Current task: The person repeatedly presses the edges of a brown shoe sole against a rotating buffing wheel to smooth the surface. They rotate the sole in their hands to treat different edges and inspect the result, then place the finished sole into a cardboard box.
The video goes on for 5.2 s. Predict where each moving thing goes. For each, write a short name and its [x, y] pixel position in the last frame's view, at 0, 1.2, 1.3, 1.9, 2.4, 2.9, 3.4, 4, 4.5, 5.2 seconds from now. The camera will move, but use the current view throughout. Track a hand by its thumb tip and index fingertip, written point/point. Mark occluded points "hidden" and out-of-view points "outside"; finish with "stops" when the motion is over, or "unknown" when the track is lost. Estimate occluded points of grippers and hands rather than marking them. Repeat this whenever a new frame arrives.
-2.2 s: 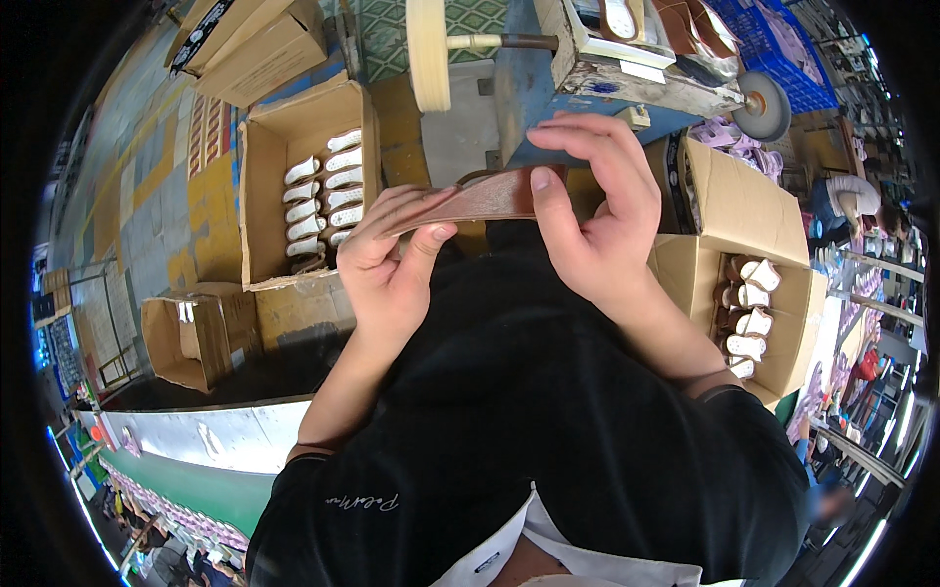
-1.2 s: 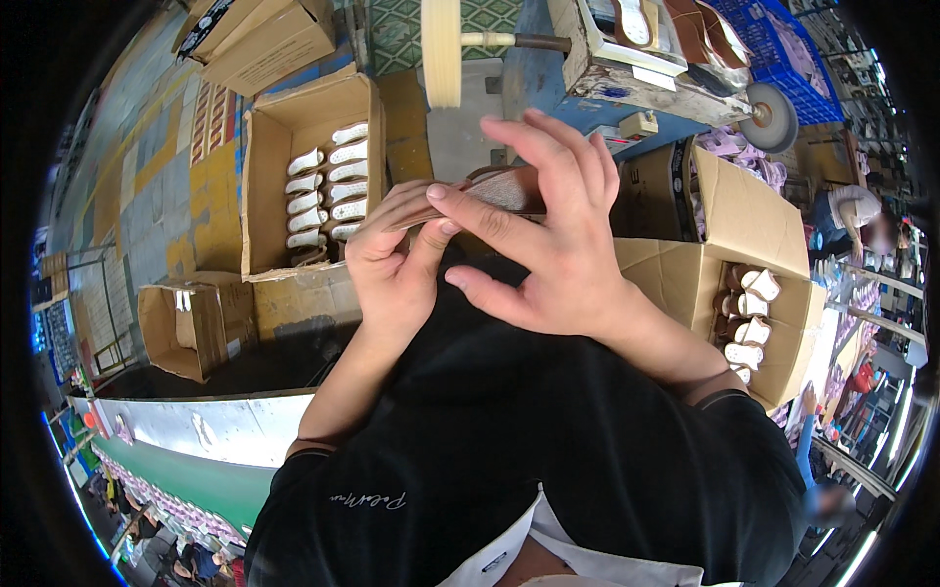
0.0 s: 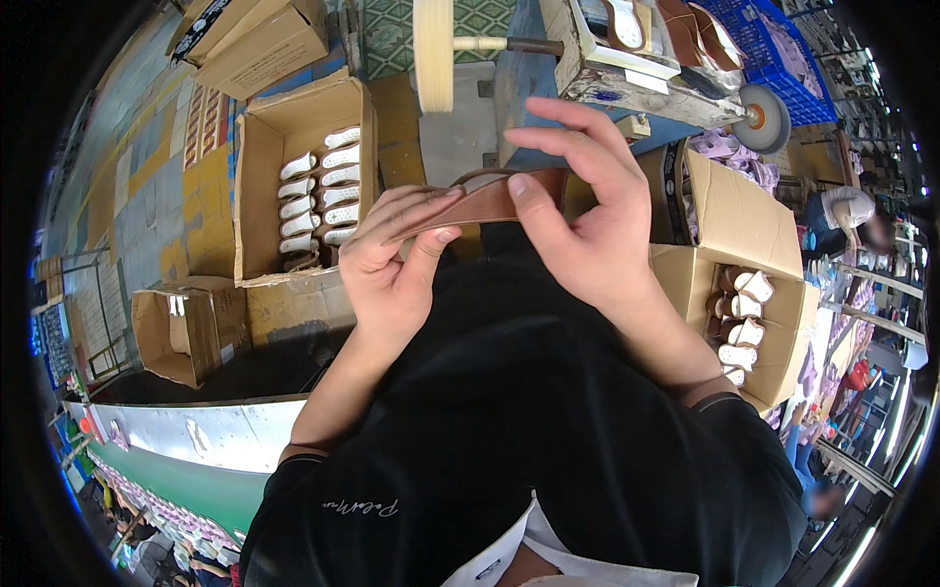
brown wedge shoe sole with white inset: [485, 201] [485, 203] [484, 201] [486, 202] [482, 202] [483, 202] [486, 203] [491, 208] [479, 193] [477, 183]
left hand: [455, 224]/[453, 196] [465, 231]/[468, 201] [465, 231]/[468, 202] [466, 233]/[472, 204] [464, 234]/[471, 205] [465, 234]/[471, 205] [466, 233]/[474, 206] [466, 235]/[471, 207] [431, 220]/[428, 187] [434, 199]/[431, 167]
right hand: [529, 182]/[520, 139] [520, 191]/[498, 139] [528, 183]/[507, 132] [520, 198]/[502, 142] [507, 203]/[492, 149] [512, 200]/[492, 143] [520, 194]/[498, 137] [547, 183]/[528, 128] [505, 226]/[524, 145] [509, 217]/[537, 146]

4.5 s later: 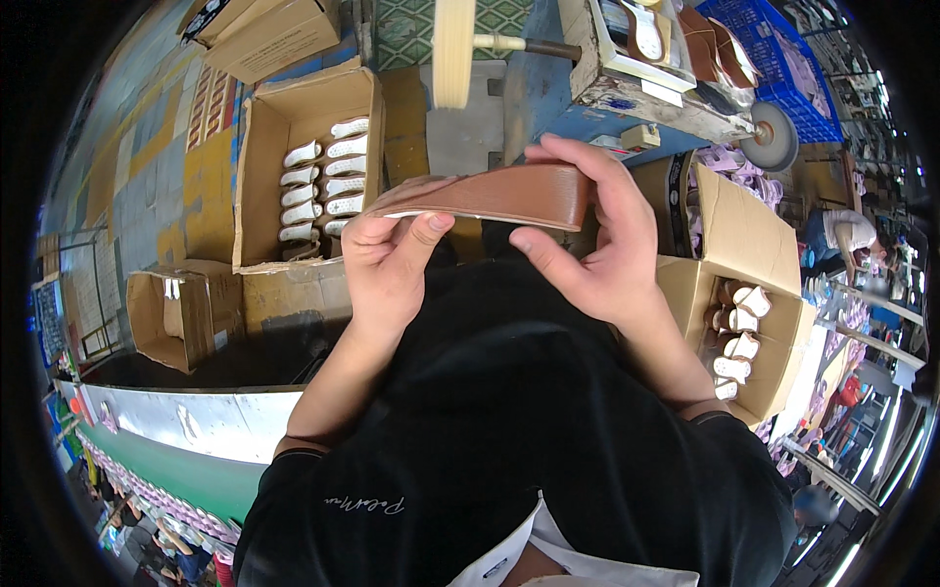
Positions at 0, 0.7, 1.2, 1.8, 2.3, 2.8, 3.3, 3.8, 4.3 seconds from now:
brown wedge shoe sole with white inset: [496, 195] [496, 185] [493, 187] [491, 197] [490, 191] [500, 184] [498, 181] [499, 180] [498, 172]
left hand: [445, 219]/[444, 185] [451, 199]/[450, 166] [485, 200]/[441, 133] [402, 161]/[425, 121] [395, 177]/[427, 121] [388, 187]/[425, 125] [417, 175]/[443, 138] [421, 171]/[446, 156] [472, 185]/[440, 124]
right hand: [521, 231]/[547, 151] [525, 222]/[559, 152] [514, 218]/[550, 171] [504, 228]/[540, 190] [509, 226]/[548, 178] [519, 220]/[556, 164] [521, 217]/[560, 158] [520, 215]/[558, 155] [518, 211]/[549, 184]

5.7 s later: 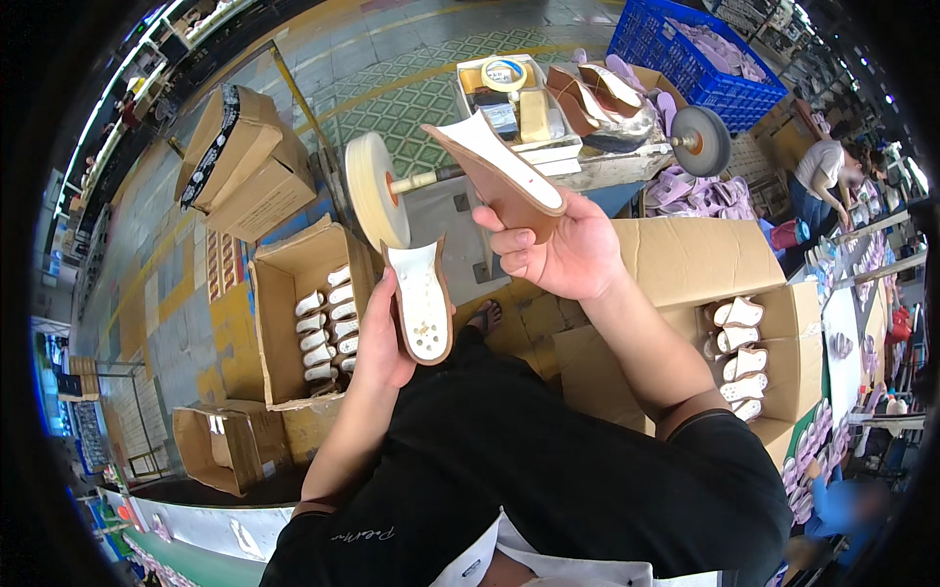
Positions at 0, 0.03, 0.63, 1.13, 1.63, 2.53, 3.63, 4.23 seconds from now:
brown wedge shoe sole with white inset: [421, 301] [421, 302] [437, 283] [431, 322] [445, 309] [443, 306] [421, 332] hidden
brown wedge shoe sole with white inset: [502, 176] [501, 177] [447, 333] [457, 328] [462, 325] [414, 298] [402, 323] [334, 373]
left hand: [383, 265]/[430, 262] [381, 267]/[429, 263] [363, 247]/[464, 267] [331, 263]/[470, 271] [490, 346]/[468, 280] [425, 303]/[424, 274] [392, 353]/[378, 321] [325, 364]/[328, 359]
right hand: [546, 178]/[482, 176] [545, 180]/[482, 175] [505, 293]/[450, 286] [498, 299]/[458, 305] [487, 309]/[446, 311] [484, 145]/[483, 144] [436, 277]/[432, 279] [483, 313]/[476, 318]

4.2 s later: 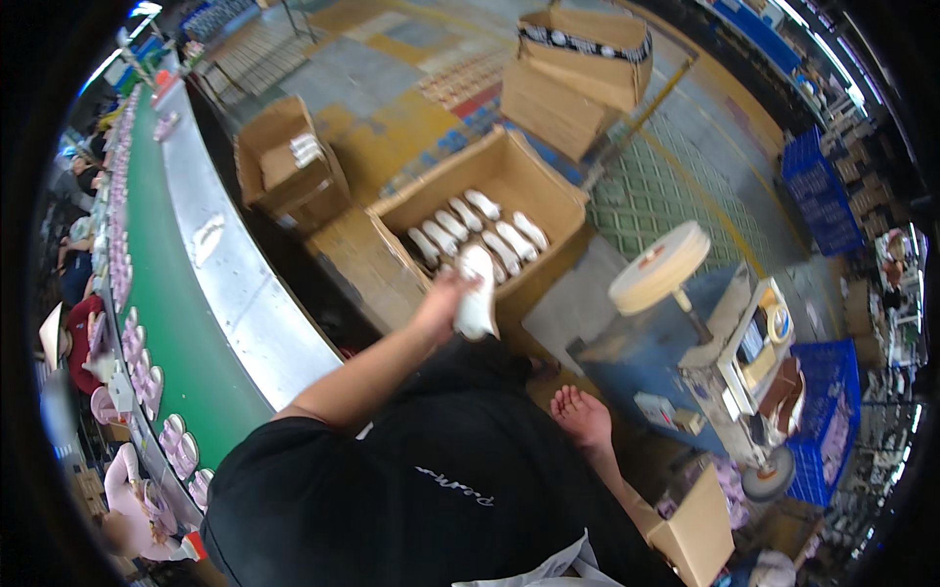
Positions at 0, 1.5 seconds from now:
left hand: [478, 277]/[476, 272] [489, 221]/[483, 219]
right hand: [582, 394]/[576, 391] [575, 407]/[564, 416]

